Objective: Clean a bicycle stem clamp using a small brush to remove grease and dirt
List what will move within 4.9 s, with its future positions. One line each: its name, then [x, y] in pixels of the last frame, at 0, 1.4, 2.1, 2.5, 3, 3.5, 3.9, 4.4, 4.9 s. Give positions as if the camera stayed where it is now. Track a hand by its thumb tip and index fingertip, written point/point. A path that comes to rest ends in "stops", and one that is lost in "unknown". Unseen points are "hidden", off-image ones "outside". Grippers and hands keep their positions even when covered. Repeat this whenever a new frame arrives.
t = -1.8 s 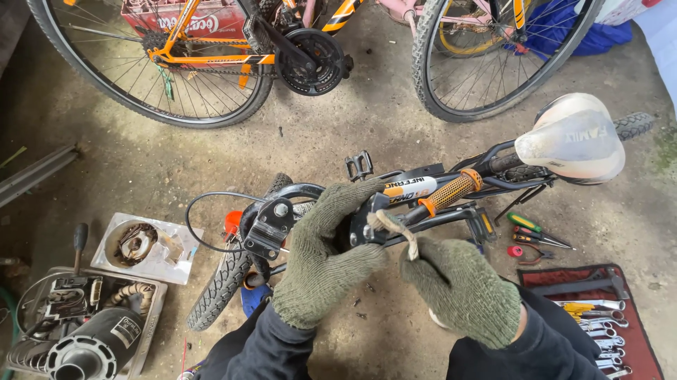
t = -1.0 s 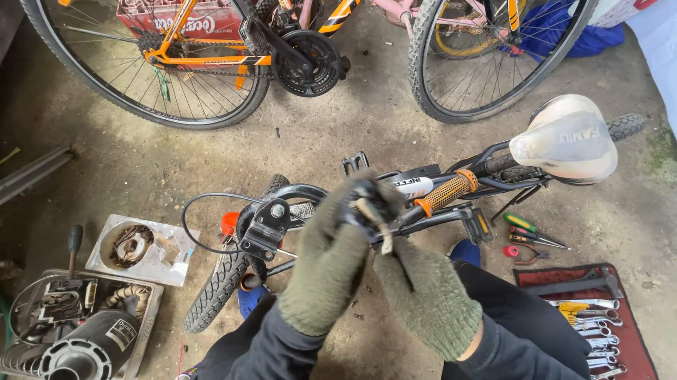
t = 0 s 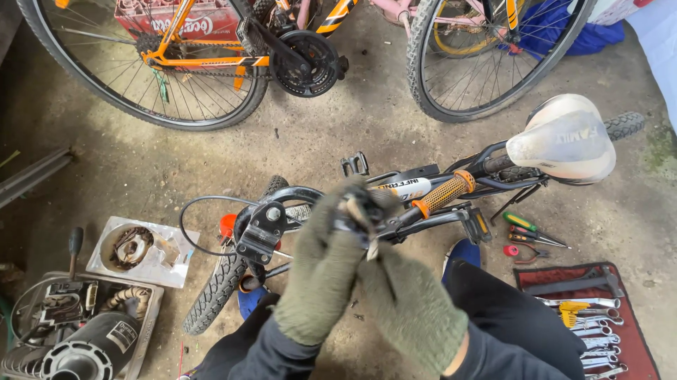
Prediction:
black metal stem clamp plate: [357, 213] [329, 207] [331, 209] [342, 213] [354, 222] [318, 200] [345, 211] [343, 213] [358, 213]
small worn toothbrush: [369, 232] [363, 241] [358, 244] [366, 237] [369, 245] [369, 231] [386, 216] [380, 219] [383, 206]
left hand: [359, 226]/[366, 180] [330, 226]/[339, 175] [325, 231]/[337, 180] [352, 228]/[356, 176] [349, 232]/[375, 195] [287, 212]/[325, 162] [340, 230]/[359, 175] [337, 227]/[359, 175] [352, 230]/[360, 181]
right hand: [364, 270]/[363, 273] [364, 294]/[358, 276] [360, 297]/[355, 283] [364, 292]/[356, 274] [365, 300]/[354, 298] [376, 264]/[377, 244] [386, 250]/[388, 236] [380, 253]/[384, 241] [383, 252]/[378, 236]

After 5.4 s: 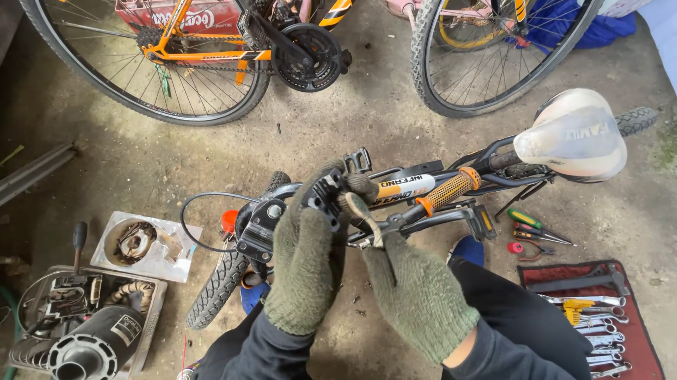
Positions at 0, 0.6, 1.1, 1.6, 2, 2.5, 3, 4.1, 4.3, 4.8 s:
black metal stem clamp plate: [328, 197] [337, 200] [351, 209] [340, 211] [368, 213] [379, 216] [337, 204] [363, 202] [361, 201] [373, 209]
small worn toothbrush: [371, 222] [374, 215] [380, 213] [371, 221] [382, 232] [387, 218] [373, 236] [392, 224] [392, 226] [407, 220]
left hand: [318, 210]/[339, 164] [326, 218]/[352, 166] [350, 228]/[364, 177] [329, 220]/[358, 171] [343, 219]/[384, 181] [384, 241]/[392, 184] [310, 211]/[344, 174] [335, 199]/[367, 190] [336, 194]/[372, 187] [384, 248]/[367, 163]
right hand: [373, 266]/[381, 242] [373, 252]/[384, 241] [383, 252]/[379, 229] [369, 259]/[376, 244] [378, 267]/[381, 257] [371, 283]/[370, 279] [378, 263]/[377, 239] [430, 247]/[415, 227] [416, 246]/[418, 225] [423, 261]/[413, 245]

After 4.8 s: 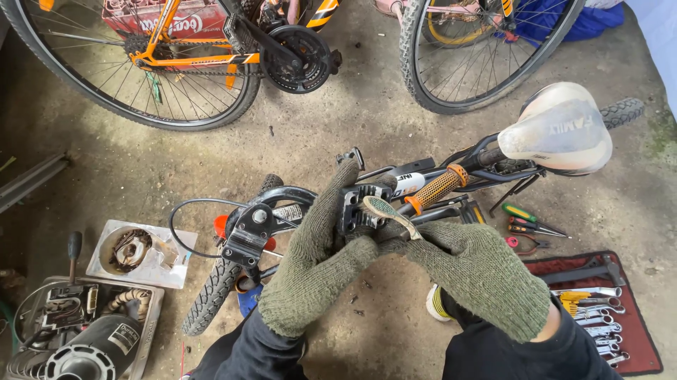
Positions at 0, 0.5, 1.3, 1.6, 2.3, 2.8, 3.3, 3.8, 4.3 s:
black metal stem clamp plate: [362, 210] [362, 234] [363, 219] [347, 205] [361, 207] [340, 198] [329, 196] [340, 194] [337, 195]
small worn toothbrush: [400, 220] [403, 228] [386, 218] [378, 231] [393, 233] [388, 232] [378, 235] [382, 229] [380, 230]
left hand: [373, 249]/[355, 165] [379, 282]/[362, 204] [361, 227]/[371, 182] [341, 222]/[355, 181] [368, 245]/[371, 183] [337, 212]/[352, 174] [326, 216]/[335, 170] [346, 212]/[352, 167] [336, 213]/[347, 168]
right hand: [417, 260]/[406, 244] [420, 265]/[408, 283] [386, 262]/[383, 256] [387, 274]/[390, 272] [419, 284]/[402, 272] [421, 284]/[399, 269] [392, 286]/[383, 274] [392, 281]/[385, 268] [387, 274]/[385, 270]

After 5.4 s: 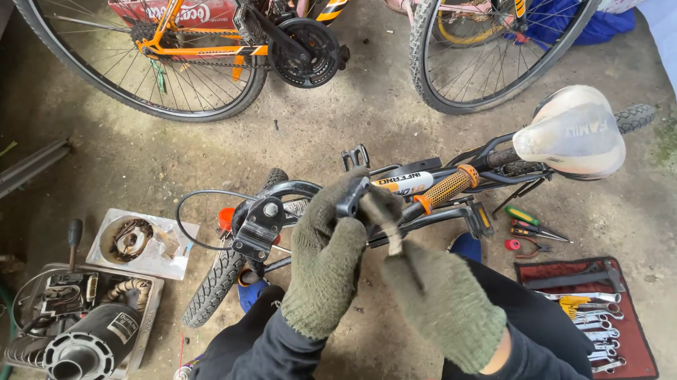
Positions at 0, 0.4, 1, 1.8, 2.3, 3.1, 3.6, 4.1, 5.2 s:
black metal stem clamp plate: [353, 198] [353, 199] [345, 194] [342, 199] [365, 204] [372, 204] [371, 198] [353, 195] [358, 201]
small worn toothbrush: [389, 227] [385, 230] [374, 231] [374, 236] [406, 207] [392, 225] [390, 226] [386, 220] [393, 218]
left hand: [356, 226]/[366, 170] [365, 222]/[365, 167] [342, 212]/[356, 176] [337, 217]/[355, 177] [358, 222]/[363, 176] [358, 217]/[373, 171] [353, 214]/[367, 172] [344, 205]/[353, 166] [351, 212]/[359, 176]
right hand: [389, 273]/[391, 279] [388, 267]/[390, 270] [380, 276]/[378, 272] [386, 290]/[378, 278] [408, 255]/[406, 259] [395, 264]/[394, 259] [387, 265]/[386, 267] [390, 261]/[386, 256] [395, 260]/[392, 249]

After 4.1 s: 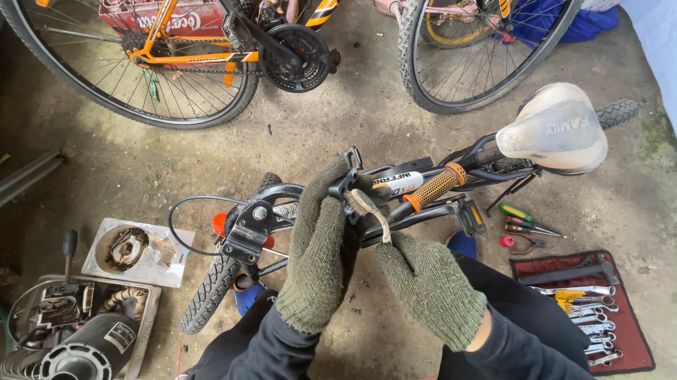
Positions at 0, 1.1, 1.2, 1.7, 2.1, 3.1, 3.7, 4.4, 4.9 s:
black metal stem clamp plate: [345, 192] [350, 198] [351, 198] [353, 202] [354, 201] [333, 184] [342, 184] [337, 188] [333, 187]
small worn toothbrush: [380, 217] [387, 215] [387, 215] [394, 201] [390, 202] [372, 229] [381, 212] [365, 226] [378, 243]
left hand: [336, 202]/[344, 164] [344, 209]/[351, 173] [347, 211]/[350, 175] [335, 206]/[350, 172] [337, 208]/[349, 175] [315, 194]/[323, 160] [334, 205]/[338, 166] [324, 206]/[332, 163] [338, 212]/[323, 160]
right hand: [384, 258]/[380, 253] [389, 256]/[386, 246] [390, 254]/[387, 246] [395, 246]/[392, 242] [393, 241]/[395, 234] [379, 267]/[381, 257] [383, 253]/[384, 254] [362, 274]/[361, 271] [376, 284]/[375, 289]

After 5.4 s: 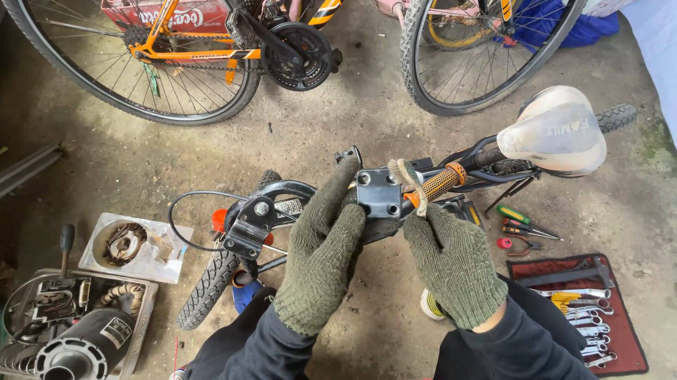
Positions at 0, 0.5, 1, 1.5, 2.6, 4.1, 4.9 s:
black metal stem clamp plate: [379, 193] [372, 191] [368, 206] [380, 203] [343, 189] [342, 189] [332, 202]
small worn toothbrush: [418, 190] [406, 194] [395, 213] [402, 209] [386, 226] [389, 212] [380, 261]
left hand: [356, 218]/[351, 164] [348, 211]/[349, 163] [369, 227]/[361, 185] [352, 210]/[372, 170] [344, 216]/[331, 178] [343, 222]/[327, 181] [304, 211]/[315, 168]
right hand: [414, 226]/[414, 215] [407, 228]/[409, 218] [401, 242]/[400, 228] [404, 240]/[403, 224] [396, 258]/[396, 248] [395, 243]/[403, 229] [391, 276]/[409, 281]

